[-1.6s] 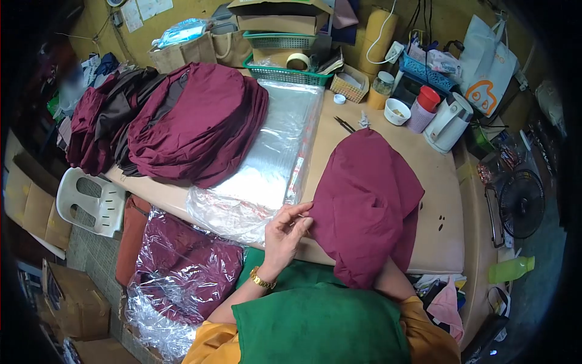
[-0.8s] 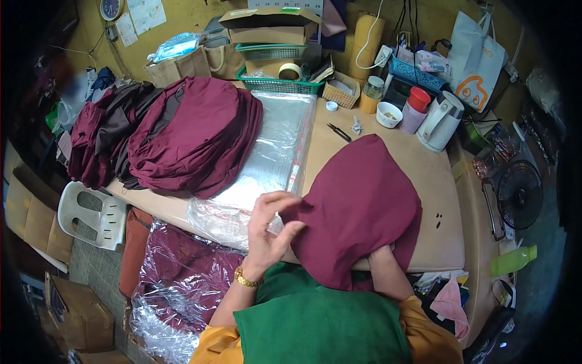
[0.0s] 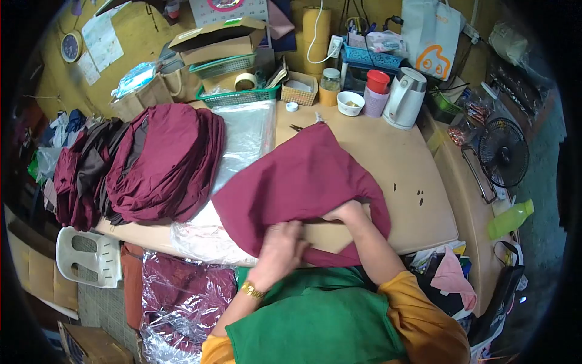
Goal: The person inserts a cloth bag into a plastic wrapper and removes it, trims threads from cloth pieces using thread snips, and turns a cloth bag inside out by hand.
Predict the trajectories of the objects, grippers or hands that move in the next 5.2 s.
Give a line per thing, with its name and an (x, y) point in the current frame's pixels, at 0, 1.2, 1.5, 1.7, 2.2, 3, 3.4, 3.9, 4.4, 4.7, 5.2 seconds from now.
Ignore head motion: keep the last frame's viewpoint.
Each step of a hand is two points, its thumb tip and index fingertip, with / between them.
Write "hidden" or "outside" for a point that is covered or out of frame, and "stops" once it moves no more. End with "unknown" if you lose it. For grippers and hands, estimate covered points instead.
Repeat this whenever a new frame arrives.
maroon cloth shoulder bag: (296, 187) (277, 197) (282, 197) (295, 195) (295, 178) (305, 179) (304, 179) (301, 183) (298, 191) (295, 190) (274, 182)
left hand: (305, 246)/(302, 229) (291, 207)/(289, 193) (296, 242)/(293, 224) (266, 235)/(261, 221) (259, 236)/(249, 231) (272, 245)/(260, 246) (278, 245)/(267, 247) (286, 252)/(271, 247) (276, 262)/(264, 260) (241, 251)/(231, 252) (334, 226)/(328, 221)
right hand: (308, 185)/(311, 168) (291, 254)/(293, 236) (310, 239)/(309, 228) (325, 213)/(325, 204) (305, 220)/(304, 217) (275, 240)/(281, 237) (288, 230)/(291, 231) (286, 249)/(291, 246) (321, 210)/(325, 212) (366, 185)/(374, 187) (344, 186)/(349, 201)

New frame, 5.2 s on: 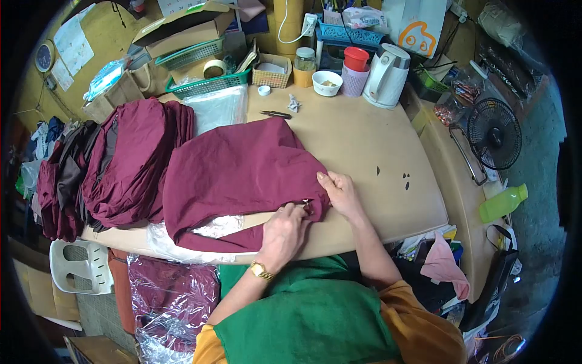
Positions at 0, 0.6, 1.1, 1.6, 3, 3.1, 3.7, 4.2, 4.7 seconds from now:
maroon cloth shoulder bag: (243, 175) (241, 178) (240, 180) (241, 180) (249, 177) (249, 177) (257, 169) (256, 171) (246, 173)
left hand: (310, 219)/(304, 214) (288, 202)/(281, 210) (294, 207)/(276, 217) (297, 216)/(282, 226) (289, 197)/(276, 211) (290, 199)/(277, 213) (269, 245)/(262, 243) (278, 219)/(267, 226) (281, 233)/(274, 230)
right hand: (320, 174)/(327, 190) (313, 194)/(307, 209) (310, 199)/(306, 212) (302, 197)/(301, 208) (305, 192)/(293, 195) (310, 186)/(296, 191) (317, 183)/(307, 179) (290, 219)/(284, 207) (277, 224)/(275, 211)

